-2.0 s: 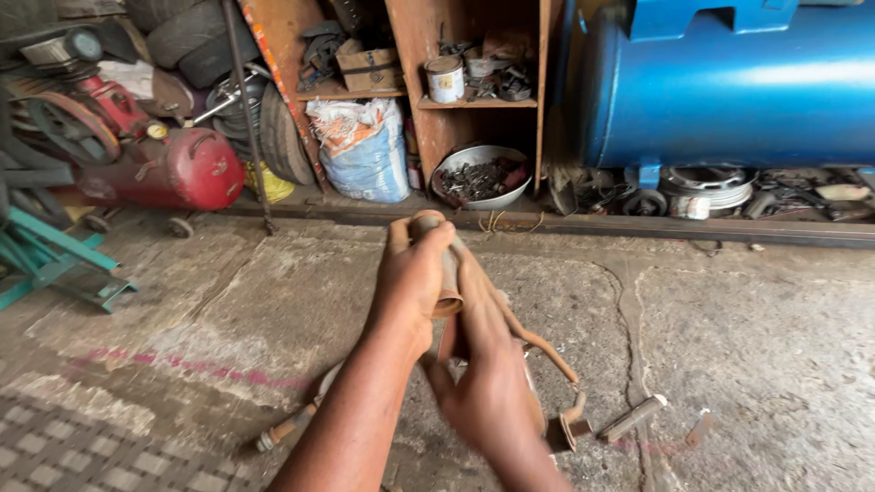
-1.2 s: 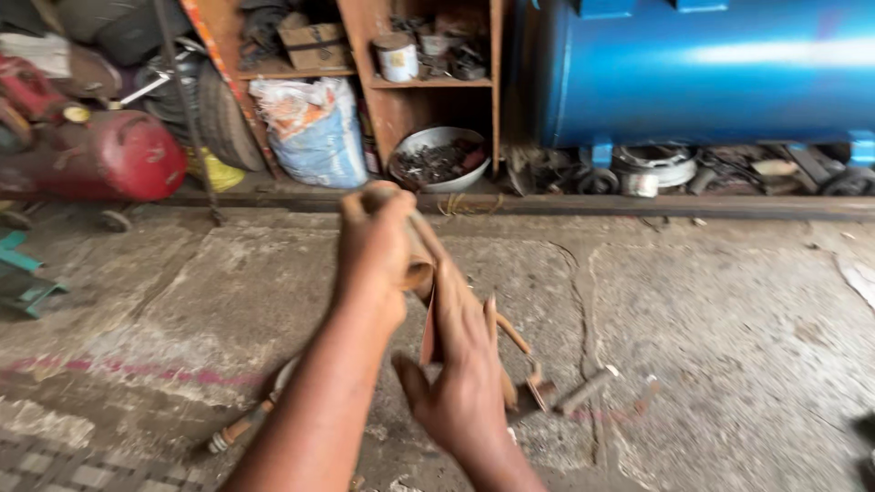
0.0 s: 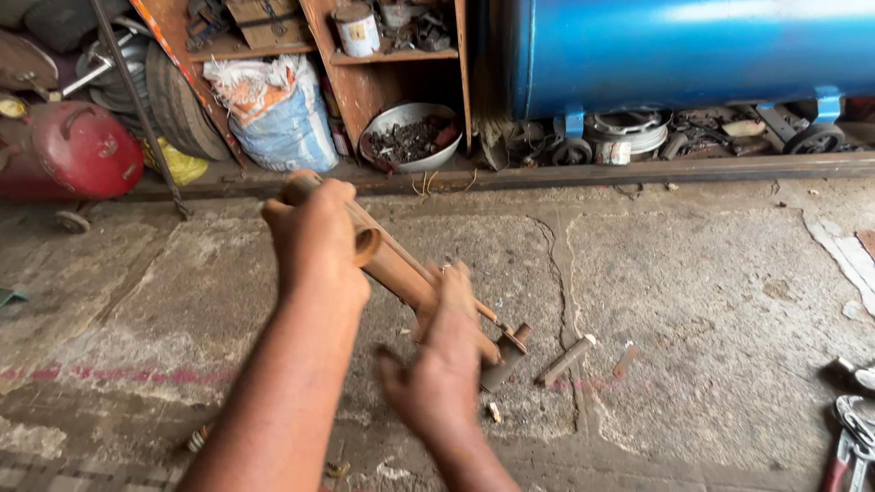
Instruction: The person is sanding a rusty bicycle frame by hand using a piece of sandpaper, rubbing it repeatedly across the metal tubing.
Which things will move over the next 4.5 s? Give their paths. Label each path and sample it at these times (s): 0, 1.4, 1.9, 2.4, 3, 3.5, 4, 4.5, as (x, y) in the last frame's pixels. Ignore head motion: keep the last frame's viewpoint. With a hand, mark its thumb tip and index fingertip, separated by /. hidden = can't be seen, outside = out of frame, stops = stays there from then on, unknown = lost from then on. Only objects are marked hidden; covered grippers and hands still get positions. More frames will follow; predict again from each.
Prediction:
rusty bicycle frame: (403, 276) (416, 291) (465, 336) (451, 335) (452, 274) (488, 266) (386, 256) (424, 266)
piece of reddish-brown sandpaper: hidden hidden hidden (368, 308) (494, 300) (411, 262) (406, 273) (355, 282)
left hand: (344, 187)/(313, 184) (346, 199)/(307, 201) (349, 211)/(314, 209) (323, 201)/(305, 209) (430, 222)/(385, 190) (425, 197)/(373, 229) (373, 202)/(330, 226) (340, 221)/(312, 252)
right hand: (391, 350)/(453, 263) (390, 366)/(459, 273) (357, 360)/(426, 268) (360, 356)/(383, 254) (479, 322)/(485, 290) (405, 306)/(448, 222) (388, 305)/(428, 222) (357, 342)/(382, 238)

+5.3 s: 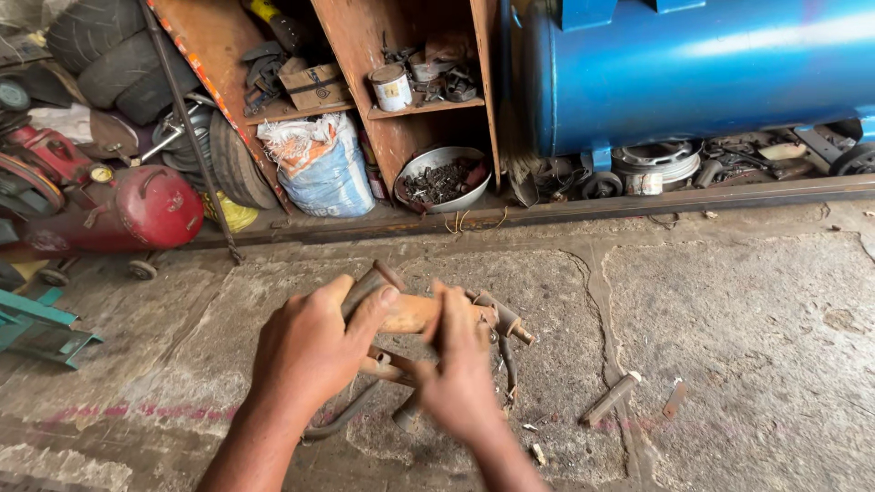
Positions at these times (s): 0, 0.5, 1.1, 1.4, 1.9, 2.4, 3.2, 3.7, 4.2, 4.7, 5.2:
rusty bicycle frame: (410, 316) (429, 309) (419, 312) (443, 311) (427, 297) (448, 290) (432, 292) (420, 292) (413, 284) (405, 280) (422, 280)
piece of reddish-brown sandpaper: (432, 328) (442, 321) (452, 314) (560, 308) (500, 285) (404, 299) hidden hidden hidden hidden (453, 280)
left hand: (394, 291)/(356, 309) (406, 287)/(364, 300) (403, 297)/(364, 285) (413, 299)/(373, 278) (385, 260)/(370, 273) (383, 256)/(376, 263) (392, 256)/(384, 264) (397, 253)/(383, 265) (397, 246)/(396, 256) stops
right hand: (418, 363)/(444, 287) (443, 343)/(447, 280) (463, 313)/(460, 286) (575, 313)/(568, 307) (511, 300)/(517, 263) (401, 343)/(423, 295) (428, 329)/(436, 293) (442, 324)/(443, 288) (437, 316)/(444, 283) (429, 316)/(438, 279) (447, 299)/(452, 278)

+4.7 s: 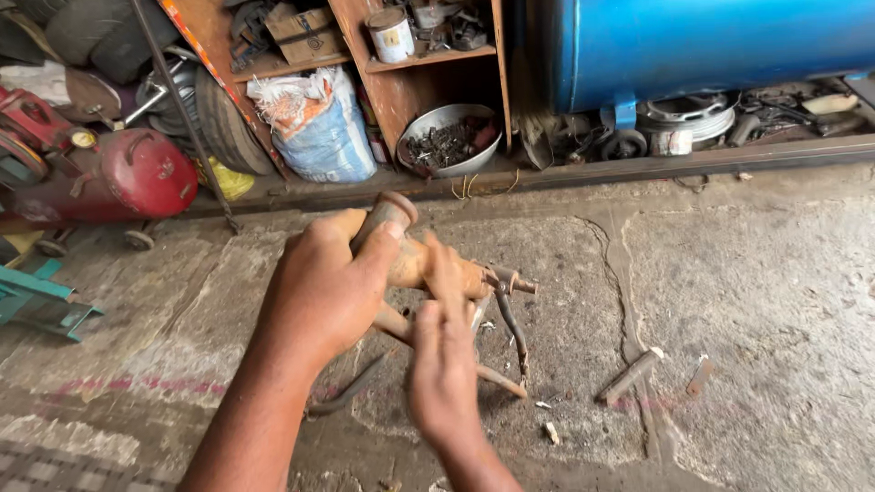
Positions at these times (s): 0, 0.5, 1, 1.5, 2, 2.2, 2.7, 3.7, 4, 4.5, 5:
rusty bicycle frame: (410, 271) (431, 271) (471, 291) (465, 294) (483, 293) (454, 290) (481, 303) (477, 305) (430, 349) (434, 356) (440, 378)
piece of reddish-brown sandpaper: hidden (466, 267) (441, 273) (406, 281) hidden hidden hidden hidden hidden hidden hidden
left hand: (394, 227)/(395, 239) (400, 223)/(397, 233) (396, 220)/(394, 235) (394, 223)/(398, 258) (403, 220)/(407, 257) (400, 221)/(410, 253) (412, 218)/(420, 263) (429, 219)/(434, 252) (434, 217)/(441, 252) (441, 223)/(446, 259) (444, 227)/(448, 266)
right hand: (438, 312)/(449, 266) (459, 289)/(465, 264) (420, 304)/(443, 253) (401, 306)/(417, 248) (439, 263)/(433, 227) (388, 336)/(408, 264) (423, 263)/(435, 209) (437, 284)/(416, 244) (461, 249)/(439, 250) (463, 310)/(458, 252) (468, 284)/(458, 252)

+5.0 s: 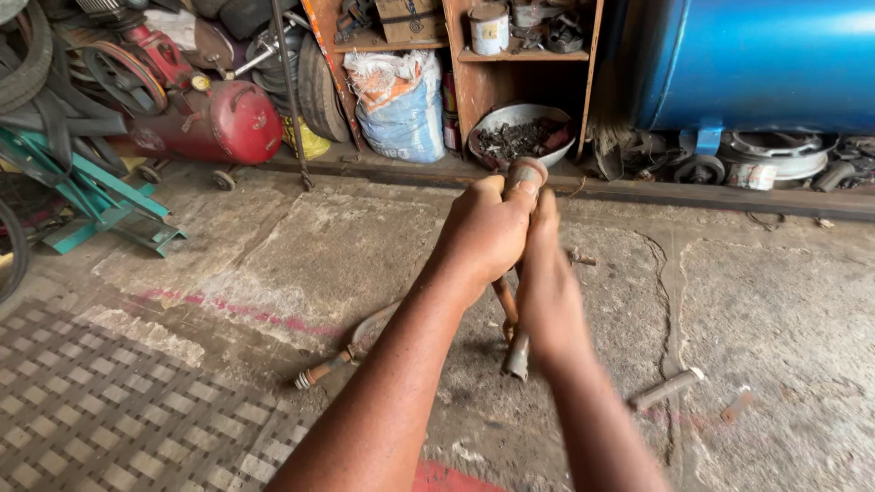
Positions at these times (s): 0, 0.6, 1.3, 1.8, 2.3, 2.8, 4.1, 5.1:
rusty bicycle frame: (505, 298) (503, 299) (507, 298) (539, 237) (581, 253) (603, 237) (558, 233) (610, 288)
piece of reddish-brown sandpaper: hidden hidden hidden hidden (564, 311) (578, 292) (622, 269) (614, 186)
left hand: (534, 171)/(525, 210) (533, 171)/(527, 203) (533, 177)/(530, 208) (523, 171)/(531, 209) (595, 225)/(579, 223) (590, 208)/(572, 202) (518, 193)/(510, 203) (580, 219)/(602, 218)
right hand: (549, 217)/(533, 202) (551, 210)/(528, 196) (554, 208)/(530, 203) (520, 277)/(533, 235) (551, 310)/(560, 287) (561, 310)/(616, 267) (650, 287)/(646, 257) (633, 188)/(643, 138)

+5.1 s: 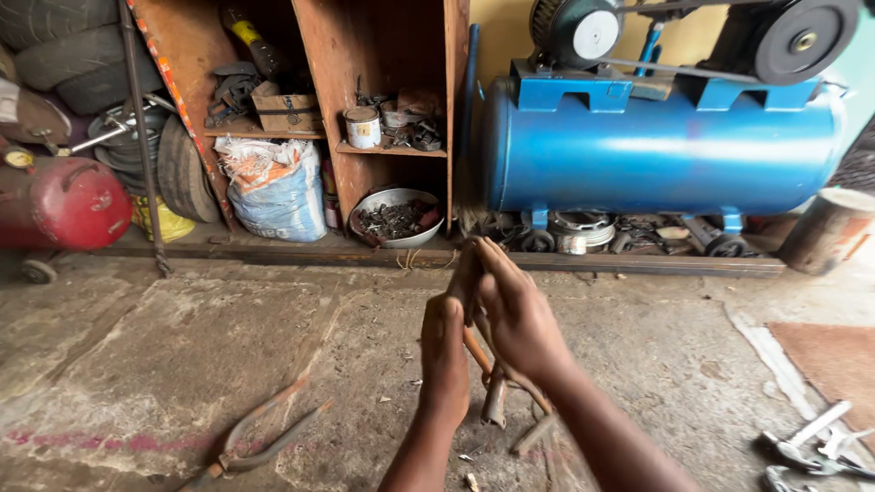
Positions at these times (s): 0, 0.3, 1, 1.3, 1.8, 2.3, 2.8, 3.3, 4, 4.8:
rusty bicycle frame: (479, 353) (472, 337) (429, 369) (434, 373) (428, 374) (430, 384) (429, 385) (426, 392) (443, 386) (444, 386)
piece of reddish-brown sandpaper: (472, 273) hidden hidden hidden hidden hidden (418, 315) hidden hidden hidden
left hand: (450, 301)/(467, 296) (472, 283)/(448, 277) (433, 296)/(431, 259) (442, 290)/(435, 274) (444, 281)/(440, 267) (444, 284)/(438, 275) (439, 272)/(435, 269) (444, 292)/(438, 270) (438, 296)/(432, 264) (439, 274)/(438, 255)
right hand: (484, 275)/(487, 238) (543, 246)/(537, 208) (440, 318)/(429, 259) (409, 276)/(405, 230) (409, 292)/(401, 239) (459, 348)/(394, 246) (473, 335)/(405, 248) (435, 397)/(405, 250) (439, 347)/(414, 238) (366, 333)/(403, 235)

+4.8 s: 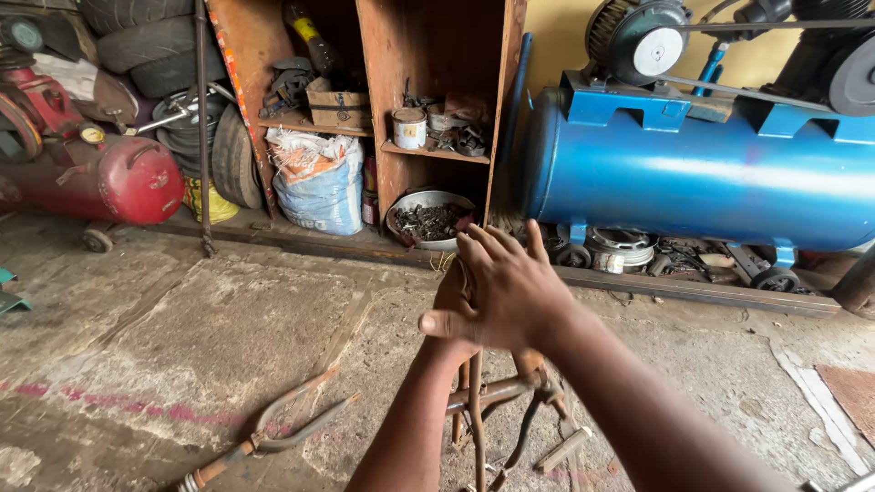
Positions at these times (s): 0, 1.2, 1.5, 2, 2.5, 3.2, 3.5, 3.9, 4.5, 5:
rusty bicycle frame: (495, 385) (502, 388) (472, 383) (517, 359) (530, 346) (484, 331) (489, 323) (497, 322) (503, 319) (522, 320)
piece of reddish-brown sandpaper: hidden hidden (485, 301) (492, 282) (521, 267) (496, 281) (511, 271) (517, 269) (486, 282) (502, 286)
left hand: (500, 273)/(497, 254) (511, 283)/(517, 283) (484, 278)/(498, 243) (486, 325)/(467, 298) (521, 267)/(503, 256) (507, 321)/(466, 294) (531, 317)/(485, 297) (534, 319)/(496, 293) (531, 312)/(505, 294) (551, 311)/(515, 291)
right hand: (431, 322)/(469, 231) (452, 298)/(491, 231) (461, 323)/(497, 237) (490, 310)/(498, 239) (511, 303)/(550, 215) (472, 353)/(475, 334) (481, 344)/(484, 333) (483, 338)/(490, 332) (491, 336)/(494, 328) (501, 334)/(505, 317)

